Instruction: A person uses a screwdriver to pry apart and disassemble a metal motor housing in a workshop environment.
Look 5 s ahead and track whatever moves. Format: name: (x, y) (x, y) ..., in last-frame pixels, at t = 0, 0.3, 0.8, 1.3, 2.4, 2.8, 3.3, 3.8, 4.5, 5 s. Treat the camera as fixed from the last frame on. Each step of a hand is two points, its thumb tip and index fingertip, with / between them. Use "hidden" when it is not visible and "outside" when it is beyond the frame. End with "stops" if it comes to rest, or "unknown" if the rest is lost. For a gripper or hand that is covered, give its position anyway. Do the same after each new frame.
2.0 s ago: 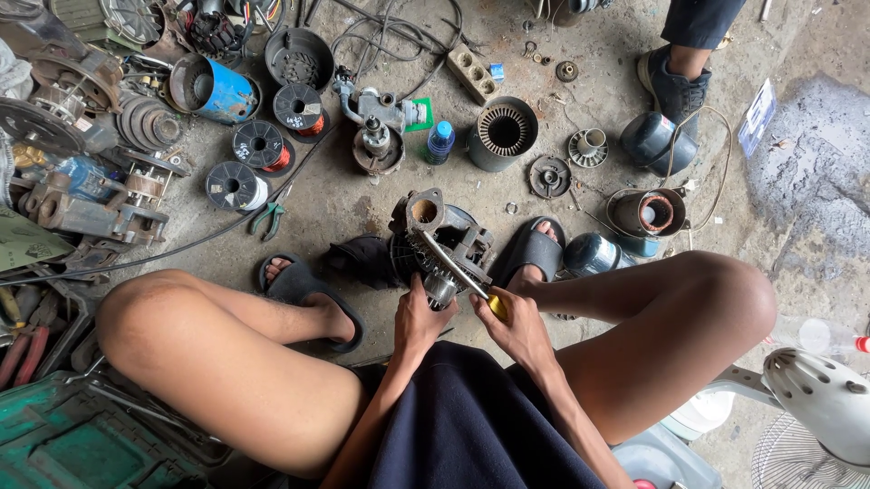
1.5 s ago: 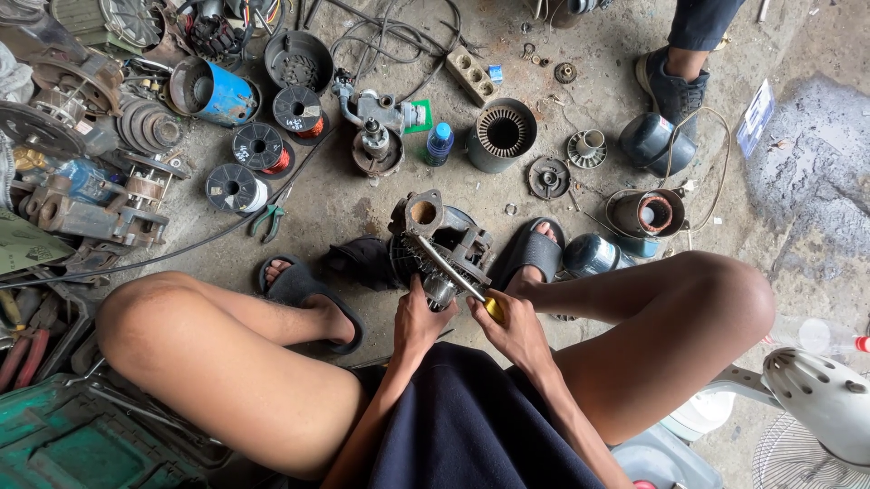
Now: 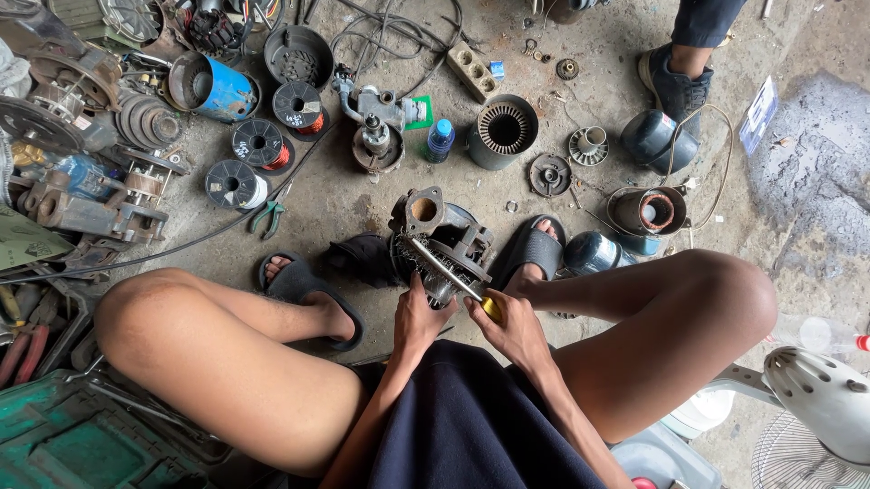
yellow-handled screwdriver: (458, 281) (458, 283) (466, 303) (446, 286) (455, 313) (464, 308) (463, 306) (457, 303) (435, 280) (447, 293)
metal motor housing assembly: (440, 244) (441, 246) (444, 250) (431, 249) (429, 257) (423, 260) (419, 261) (428, 254) (435, 248) (426, 255)
left hand: (453, 299)/(432, 282) (454, 301)/(433, 285) (454, 305)/(441, 296) (448, 312)/(432, 294) (446, 313)/(422, 293) (446, 313)/(399, 278) (453, 321)/(402, 288) (451, 304)/(411, 281) (446, 303)/(429, 296) (441, 305)/(436, 312)
right hand: (468, 304)/(480, 313) (468, 306)/(481, 315) (481, 331)/(499, 327) (457, 312)/(468, 316) (478, 338)/(493, 334) (485, 334)/(498, 313) (478, 326)/(493, 327) (480, 328)/(493, 333) (453, 314)/(469, 310) (472, 322)/(495, 328)

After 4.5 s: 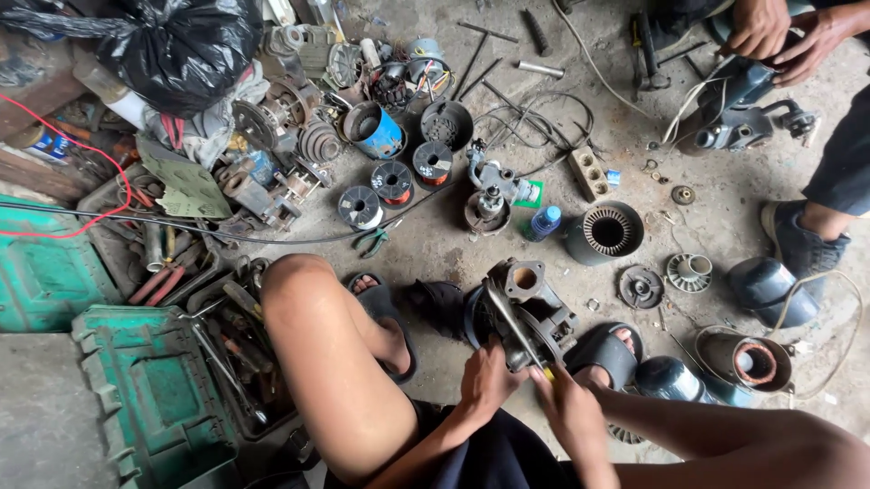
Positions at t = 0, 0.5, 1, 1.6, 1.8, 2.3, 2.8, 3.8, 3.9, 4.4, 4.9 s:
yellow-handled screwdriver: (523, 340) (534, 355) (540, 364) (532, 357) (531, 347) (531, 347) (525, 349) (512, 334) (520, 350) (509, 329) (530, 357)
left hand: (520, 369)/(505, 356) (517, 368)/(511, 373) (520, 368)/(502, 349) (520, 370)/(502, 356) (520, 371)/(504, 357) (514, 366)/(500, 360) (523, 370)/(501, 345) (531, 375)/(502, 357) stops
right hand: (533, 378)/(548, 380) (553, 390)/(573, 406) (552, 395)/(568, 423) (548, 392)/(563, 412) (547, 377)/(562, 403) (551, 385)/(567, 397) (542, 379)/(557, 403) (524, 367)/(539, 391) (530, 379)/(553, 412) (519, 357)/(539, 384) (545, 380)/(554, 413)

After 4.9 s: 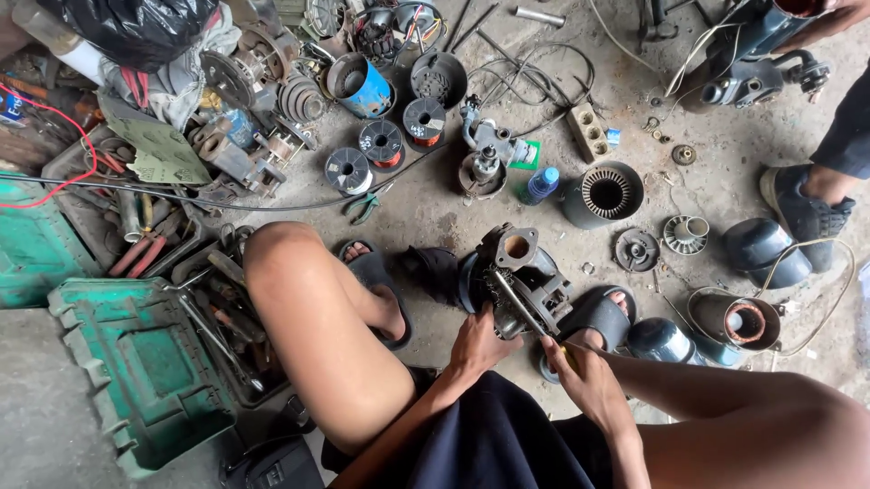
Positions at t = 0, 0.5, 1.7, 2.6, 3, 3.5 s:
yellow-handled screwdriver: (531, 321) (535, 328) (558, 343) (540, 302) (538, 310) (526, 315)
metal motor housing assembly: (517, 283) (527, 289) (544, 286) (548, 285) (534, 293) (526, 297)
left hand: (517, 334)/(503, 315) (520, 341)/(498, 321) (541, 342)/(515, 313) (526, 334)/(505, 333) (522, 342)/(499, 336) (504, 344)/(496, 339)
right hand: (547, 343)/(553, 376) (540, 357)/(560, 374) (562, 382)/(573, 398) (548, 347)/(551, 360) (546, 348)/(554, 363) (536, 358)/(555, 375)

